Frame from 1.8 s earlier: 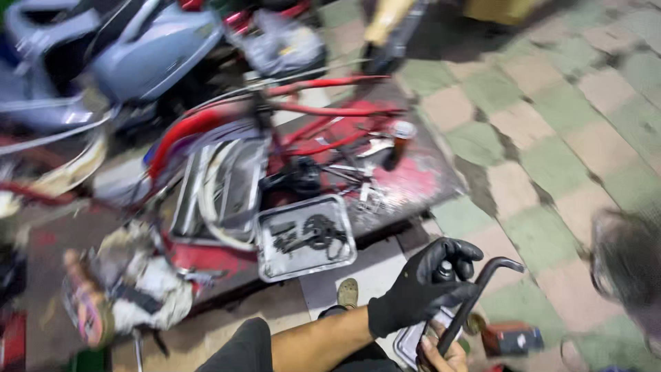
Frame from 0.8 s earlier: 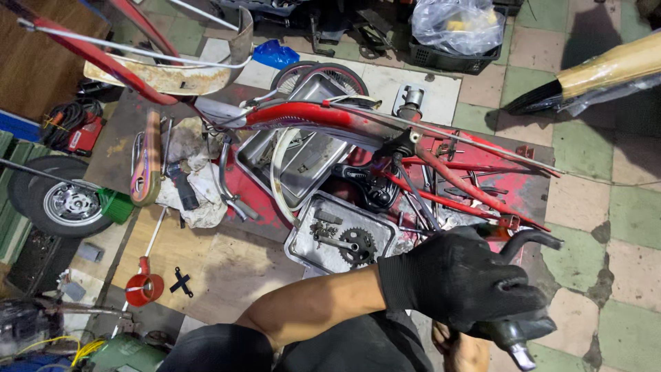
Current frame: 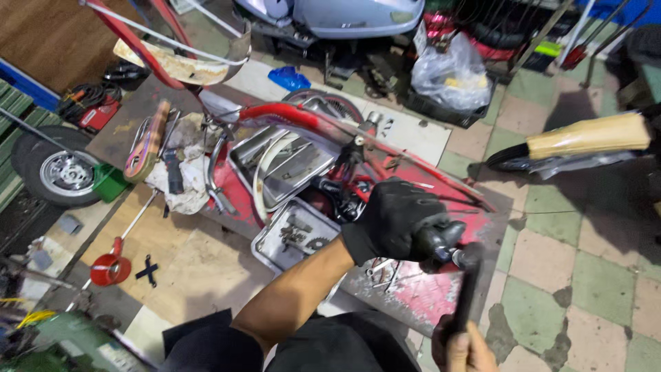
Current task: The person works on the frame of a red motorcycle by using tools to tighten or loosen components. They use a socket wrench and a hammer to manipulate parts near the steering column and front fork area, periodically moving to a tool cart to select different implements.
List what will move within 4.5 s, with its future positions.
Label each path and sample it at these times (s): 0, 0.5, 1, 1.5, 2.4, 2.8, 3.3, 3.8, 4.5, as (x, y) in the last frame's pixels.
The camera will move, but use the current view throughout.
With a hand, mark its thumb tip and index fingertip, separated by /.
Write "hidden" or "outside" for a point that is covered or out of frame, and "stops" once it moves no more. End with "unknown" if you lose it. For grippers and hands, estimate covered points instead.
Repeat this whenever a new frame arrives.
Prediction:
bent black metal bar: (465, 300) (458, 298) (521, 335) (493, 290) (515, 278) (568, 320) (566, 319) (523, 273) (528, 300)
metal-capped screwdriver: (436, 246) (440, 232) (460, 243) (463, 235) (469, 235) (474, 234) (478, 228) (464, 217) (469, 248)
left hand: (451, 236)/(442, 221) (455, 230)/(448, 216) (471, 237)/(463, 227) (475, 230)/(473, 215) (472, 236)/(477, 213) (481, 233)/(488, 211) (481, 229)/(486, 201) (471, 219)/(468, 199) (475, 240)/(482, 224)
right hand: (461, 341)/(445, 328) (462, 336)/(459, 329) (487, 332)/(486, 329) (499, 334)/(486, 324) (514, 310)/(501, 315) (510, 314)/(499, 312) (514, 318)/(514, 313) (510, 314)/(511, 318) (519, 339)/(502, 345)

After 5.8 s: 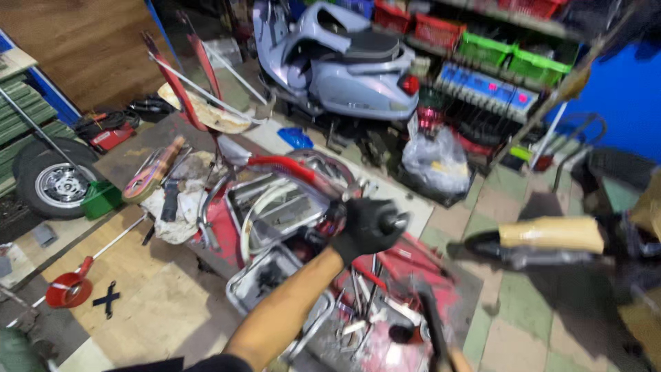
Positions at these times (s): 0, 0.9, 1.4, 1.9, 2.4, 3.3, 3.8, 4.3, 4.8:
bent black metal bar: (435, 331) (472, 317) (446, 288) (424, 262) (495, 266) (575, 265) (474, 264) (454, 268) (444, 267)
metal-capped screwdriver: (388, 222) (332, 216) (340, 205) (366, 213) (377, 212) (385, 220) (351, 216) (307, 208) (349, 203)
left hand: (409, 229)/(393, 227) (373, 197)/(357, 211) (366, 184)/(362, 195) (385, 195)/(378, 207) (394, 193)/(380, 209) (403, 206)/(390, 208) (366, 199)/(362, 194) (334, 182)/(334, 191) (371, 180)/(367, 197)
right hand: (471, 354)/(461, 354) (475, 359)/(463, 355) (462, 326)/(450, 323) (453, 311)/(442, 309) (469, 310)/(463, 308) (482, 306)/(471, 288) (485, 307)/(475, 315) (466, 311)/(457, 319) (460, 306)/(456, 310)

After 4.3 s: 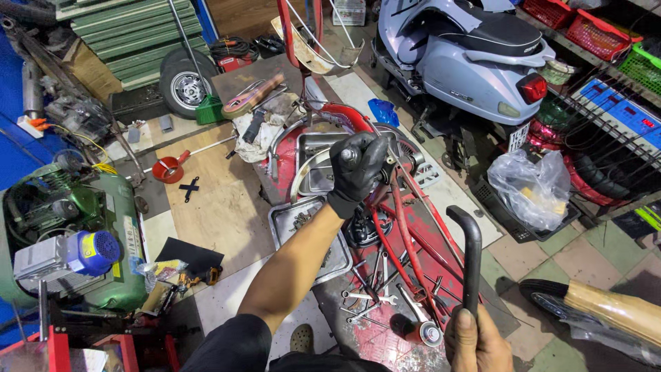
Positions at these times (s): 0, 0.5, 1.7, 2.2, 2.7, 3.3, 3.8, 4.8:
bent black metal bar: (471, 271) (458, 260) (487, 254) (465, 251) (459, 216) (510, 227) (477, 297) (464, 325)
metal-capped screwdriver: (349, 157) (388, 166) (353, 146) (362, 152) (405, 168) (379, 145) (391, 200) (329, 132)
left hand: (382, 142)/(378, 151) (417, 150)/(407, 166) (385, 133)/(383, 143) (393, 136)/(388, 152) (433, 173)/(433, 161) (408, 147)/(400, 147) (399, 203)/(391, 174) (366, 133)/(359, 143)
right hand: (465, 313)/(453, 318) (457, 300)/(453, 304) (480, 293)/(470, 309) (459, 289)/(454, 301) (473, 262)/(477, 271) (502, 274)/(492, 290) (472, 333)/(461, 354) (457, 356)/outside

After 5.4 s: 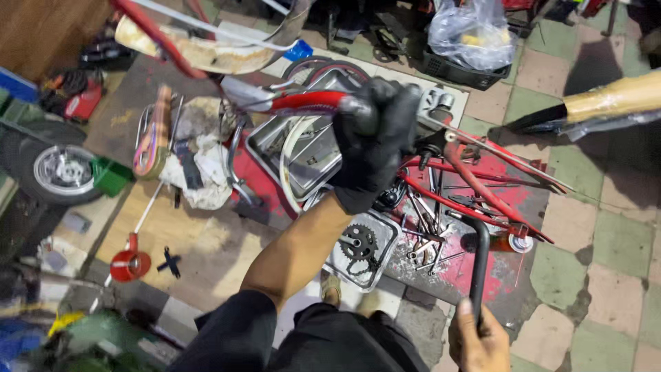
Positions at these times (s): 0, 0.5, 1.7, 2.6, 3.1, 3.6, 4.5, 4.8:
bent black metal bar: (478, 274) (287, 225) outside outside outside outside (234, 224) (274, 233)
metal-capped screwdriver: (358, 112) (233, 203) outside outside outside outside (160, 137) (216, 103)
left hand: (418, 110)/(399, 128) (237, 186)/(248, 196) outside outside outside outside (172, 134)/(172, 142) (227, 109)/(228, 108)
right hand: (468, 310)/(459, 326) (279, 247)/(281, 249) outside outside outside outside/(6, 237) (215, 228)/(209, 237) (257, 236)/(250, 247)

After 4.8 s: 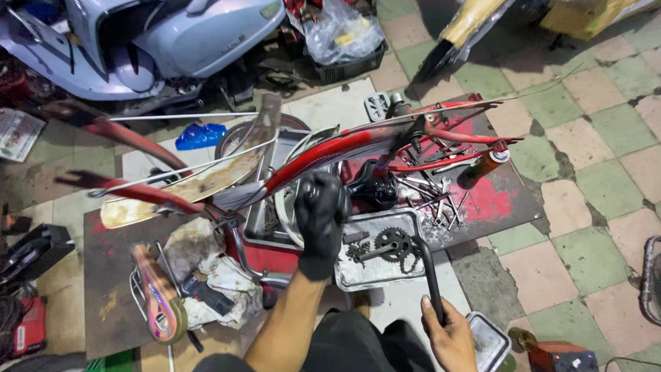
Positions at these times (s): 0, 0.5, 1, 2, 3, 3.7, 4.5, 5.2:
bent black metal bar: (432, 281) (485, 239) (491, 217) (491, 190) (533, 128) (526, 152) (519, 174) (513, 192)
metal-capped screwdriver: (315, 194) (389, 146) (403, 114) (418, 103) (462, 100) (475, 97) (394, 116) (483, 124)
left hand: (333, 188)/(330, 187) (411, 116)/(404, 119) (431, 90)/(415, 94) (450, 86)/(439, 93) (492, 84)/(472, 93) (507, 85)/(489, 91) (418, 90)/(408, 107) (508, 109)/(497, 111)
right hand: (424, 301)/(425, 320) (489, 261)/(485, 271) (496, 233)/(495, 245) (511, 213)/(504, 226) (594, 161)/(577, 176) (586, 173)/(588, 154) (552, 207)/(535, 210) (538, 226)/(524, 215)

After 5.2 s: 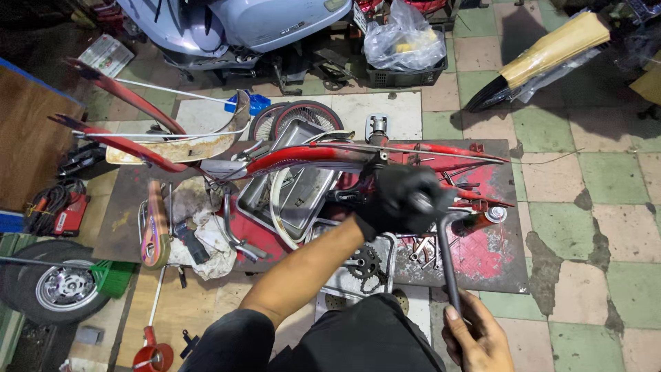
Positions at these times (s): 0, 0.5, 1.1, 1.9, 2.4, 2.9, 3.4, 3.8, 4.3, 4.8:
bent black metal bar: (449, 269) (493, 276) (497, 251) (586, 185) (571, 184) (542, 191) hidden hidden hidden (554, 163)
metal-capped screwdriver: (418, 202) (484, 214) (501, 180) (544, 148) (535, 148) (530, 138) (526, 138) (524, 136) stops
left hand: (449, 198)/(435, 195) (489, 224)/(494, 196) (515, 188)/(508, 164) (553, 150)/(550, 123) (543, 141)/(538, 126) (536, 136)/(534, 125) (530, 142)/(528, 124) stops
right hand: (449, 311)/(449, 294) (480, 311)/(485, 294) (494, 287)/(492, 272) (605, 215)/(585, 209) (596, 214)/(576, 212) (577, 214)/(557, 220) (595, 189)/(580, 207) (603, 185)/(586, 202) (614, 176)/(592, 194) (614, 184)/(592, 201)

